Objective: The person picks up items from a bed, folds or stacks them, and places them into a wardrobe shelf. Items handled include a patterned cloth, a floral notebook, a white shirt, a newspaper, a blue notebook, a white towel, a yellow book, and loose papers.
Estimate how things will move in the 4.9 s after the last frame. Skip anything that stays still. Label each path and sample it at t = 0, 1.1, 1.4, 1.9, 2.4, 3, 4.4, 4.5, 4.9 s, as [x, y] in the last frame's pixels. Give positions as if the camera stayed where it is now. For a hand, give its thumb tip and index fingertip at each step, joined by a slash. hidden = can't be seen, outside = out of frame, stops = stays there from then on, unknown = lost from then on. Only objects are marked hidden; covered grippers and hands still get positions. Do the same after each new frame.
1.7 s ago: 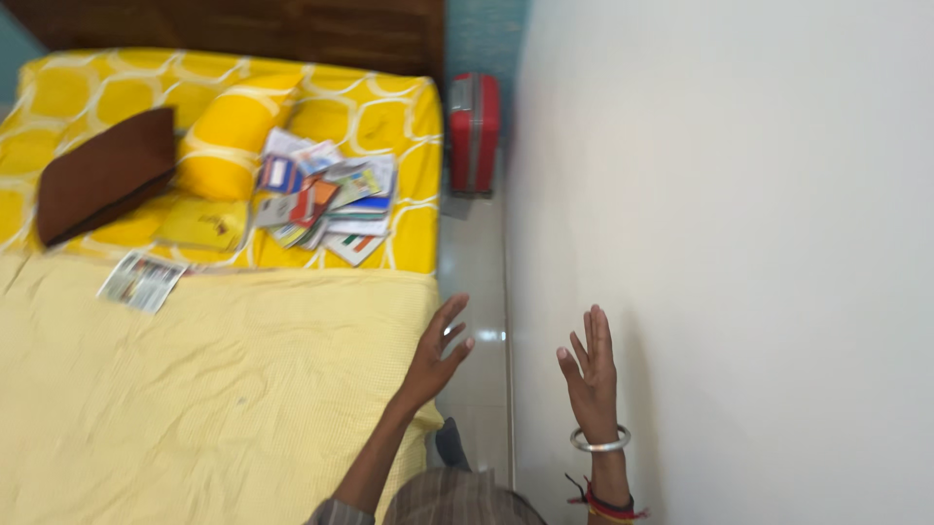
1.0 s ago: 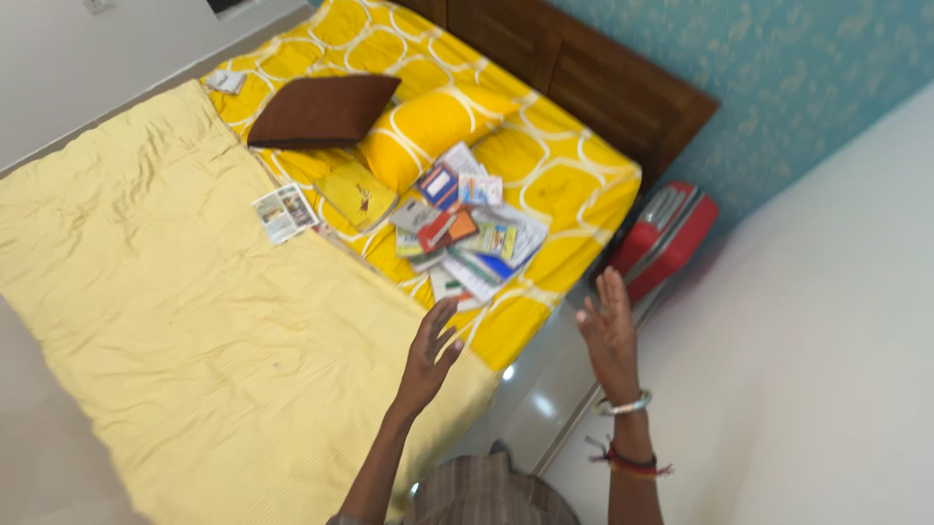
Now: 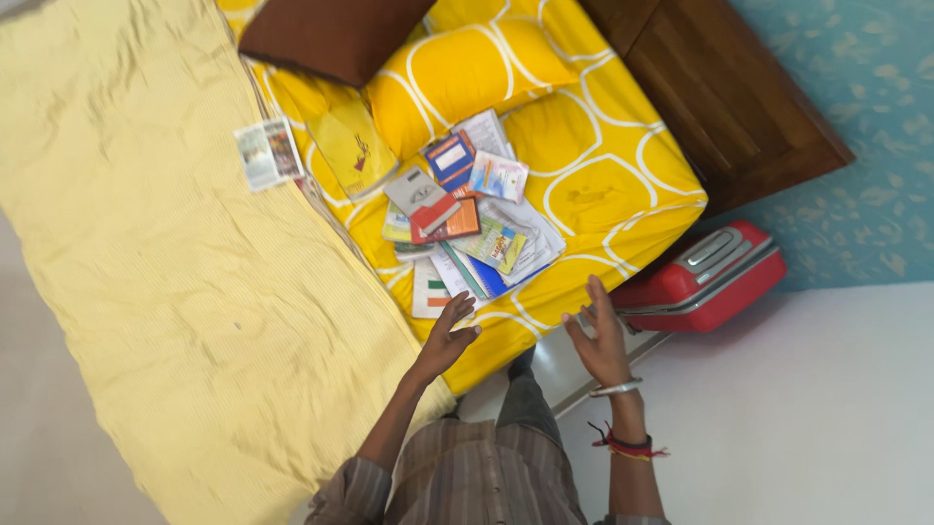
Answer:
stack of white printed papers: [530, 235] [490, 147] [494, 167] [396, 239] [246, 412] outside outside outside outside
left hand: [478, 331]/[467, 292] [468, 199]/[454, 190] [466, 201]/[473, 199] [375, 291]/[365, 265] [219, 469]/[226, 443] outside outside outside outside
right hand: [566, 317]/[594, 278] [503, 161]/[507, 161] [510, 178]/[510, 170] [461, 278]/[447, 237] [287, 369]/[282, 363] outside outside outside outside

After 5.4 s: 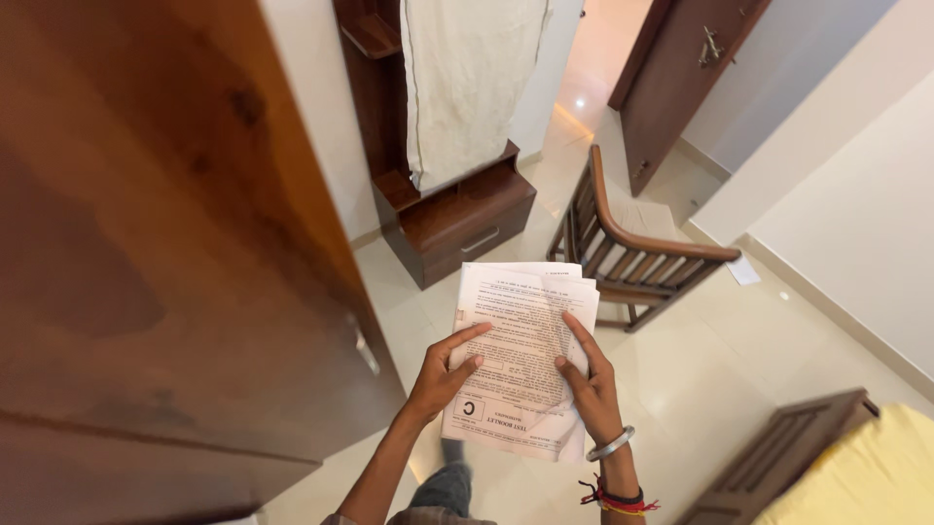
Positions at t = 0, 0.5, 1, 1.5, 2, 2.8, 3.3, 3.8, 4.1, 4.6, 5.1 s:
stack of white printed papers: [521, 359] [427, 193] [310, 168] [143, 256] outside outside outside outside outside outside outside
left hand: [483, 361]/[491, 327] [398, 205]/[393, 179] [289, 192]/[273, 171] [145, 295]/[116, 284] outside outside outside outside outside outside outside
right hand: [557, 360]/[565, 316] [460, 182]/[453, 150] [331, 145]/[313, 122] [150, 223]/[112, 224] outside outside outside outside outside outside outside

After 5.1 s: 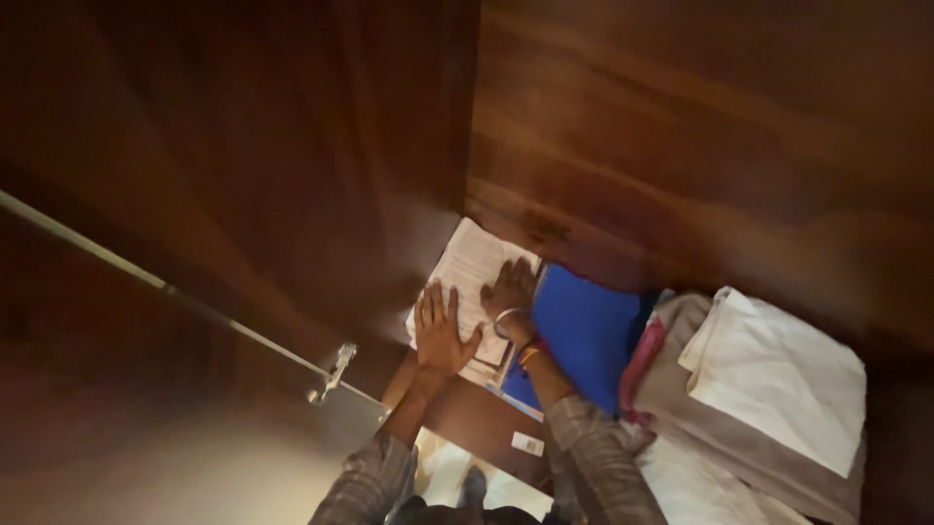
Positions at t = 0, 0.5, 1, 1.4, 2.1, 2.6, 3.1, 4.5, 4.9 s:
left hand: [482, 326]/[451, 283] [479, 373]/[464, 322] [405, 488]/[414, 398] outside/[342, 511] outside outside outside outside unknown
right hand: [484, 281]/[510, 256] [528, 353]/[552, 324] [500, 495]/[555, 448] outside outside outside outside outside outside

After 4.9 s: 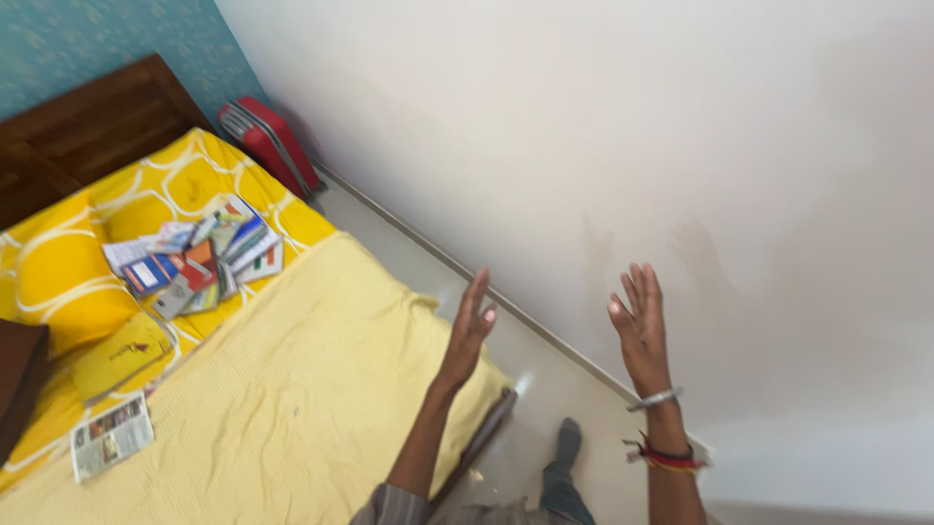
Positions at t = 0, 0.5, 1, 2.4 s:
right hand: [614, 304]/[644, 266] [606, 195]/[615, 159] [547, 163]/[555, 117] [262, 109]/[242, 96]

